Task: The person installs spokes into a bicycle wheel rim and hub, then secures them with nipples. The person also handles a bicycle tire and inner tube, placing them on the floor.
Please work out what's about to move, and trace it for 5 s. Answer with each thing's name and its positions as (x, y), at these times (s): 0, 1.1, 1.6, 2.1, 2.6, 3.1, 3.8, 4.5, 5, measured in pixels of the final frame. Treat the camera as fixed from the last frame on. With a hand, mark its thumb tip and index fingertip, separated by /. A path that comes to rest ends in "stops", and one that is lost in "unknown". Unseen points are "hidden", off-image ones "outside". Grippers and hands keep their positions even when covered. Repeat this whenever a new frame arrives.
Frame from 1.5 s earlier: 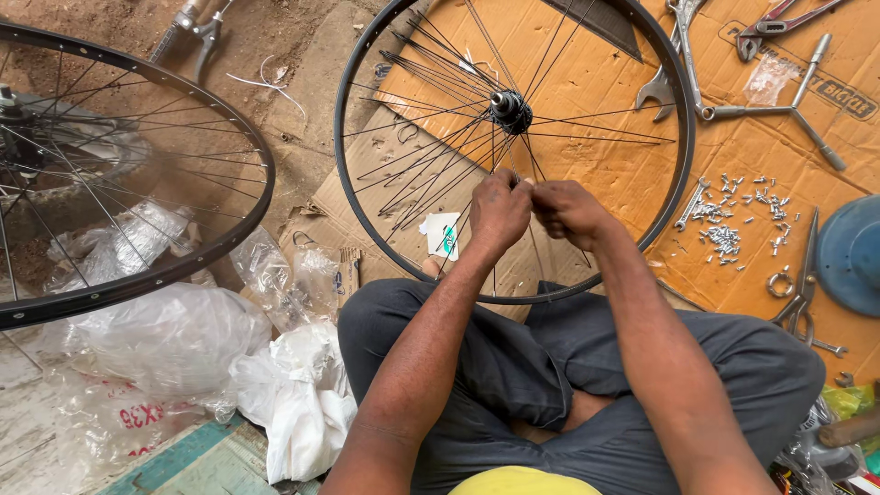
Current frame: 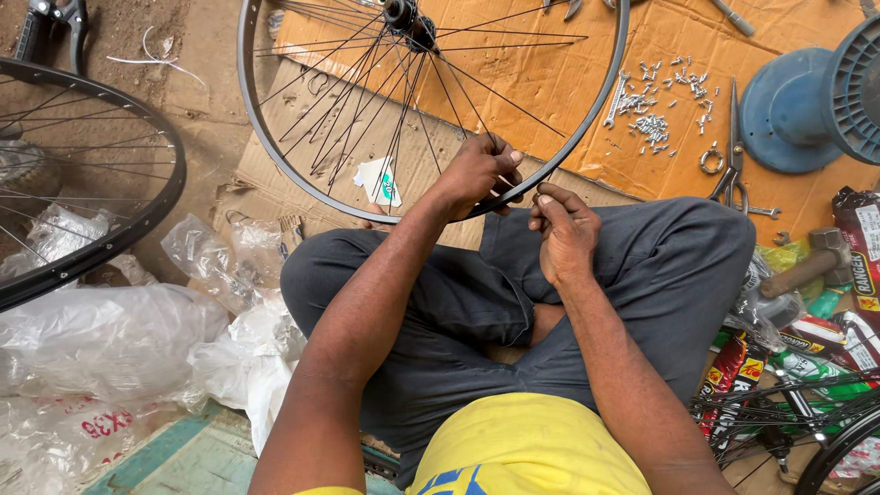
partly laced bicycle wheel with black hub: (429, 41) (430, 46) (426, 39) (424, 32) (422, 35) (421, 33) (411, 44) (421, 55) (425, 47)
left hand: (520, 150)/(511, 160) (520, 155)/(507, 171) (515, 180)/(508, 184) (509, 172)/(494, 184) (521, 178)/(516, 178) (518, 161)/(499, 172) (507, 180)/(494, 194) (466, 195)/(456, 185) (511, 176)/(503, 180)
right hand: (544, 200)/(540, 191) (516, 191)/(532, 187) (511, 195)/(523, 189) (513, 195)/(522, 189) (517, 194)/(521, 186) (518, 187)/(523, 181) (587, 169)/(585, 160) (552, 179)/(552, 175) (530, 184)/(538, 176)

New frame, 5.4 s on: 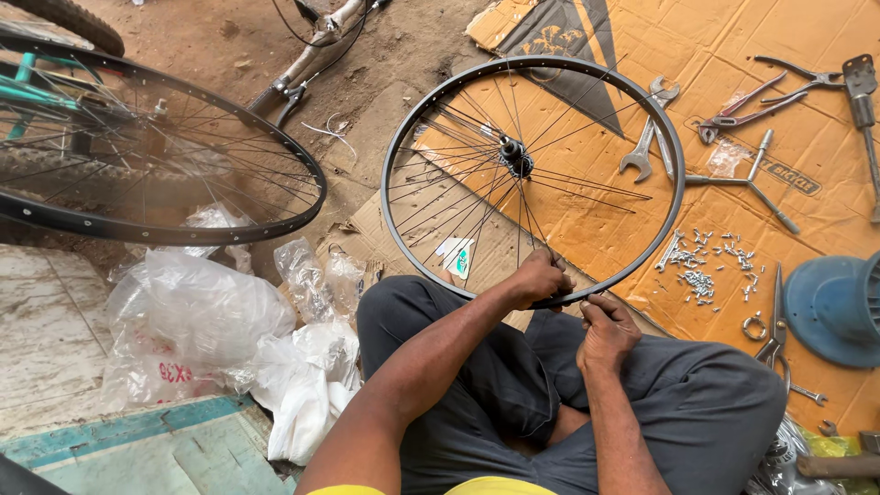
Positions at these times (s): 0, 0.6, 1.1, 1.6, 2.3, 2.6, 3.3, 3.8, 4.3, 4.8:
left hand: (575, 280)/(561, 272) (576, 281)/(565, 272) (577, 277)/(566, 273) (577, 277)/(565, 270) (580, 281)/(570, 283) (579, 286)/(573, 286) (586, 292)/(579, 296) (579, 276)/(562, 285) (581, 289)/(571, 293) (574, 282)/(558, 289)
right hand: (587, 304)/(593, 298) (578, 299)/(583, 294) (585, 301)/(587, 294) (574, 298)/(581, 295) (574, 297)/(581, 295) (571, 299)/(576, 298) stops

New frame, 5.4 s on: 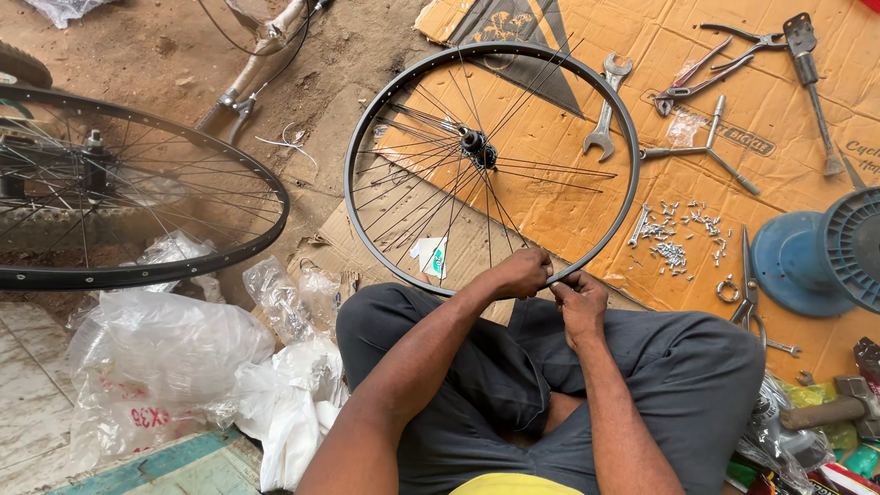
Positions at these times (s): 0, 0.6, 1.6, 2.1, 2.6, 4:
partly laced bicycle wheel with black hub: (490, 165) (489, 167) (536, 165) (518, 188) (499, 174) (514, 185)
left hand: (553, 273)/(546, 282) (556, 270)/(545, 280) (466, 272)/(473, 273) (500, 312)/(492, 303) (505, 202)/(511, 222) (507, 214)/(508, 209)
right hand: (555, 286)/(557, 287) (574, 219)/(579, 215) (592, 171)/(607, 168) (615, 154)/(615, 157) (557, 243)/(567, 244) (529, 184)/(532, 181)

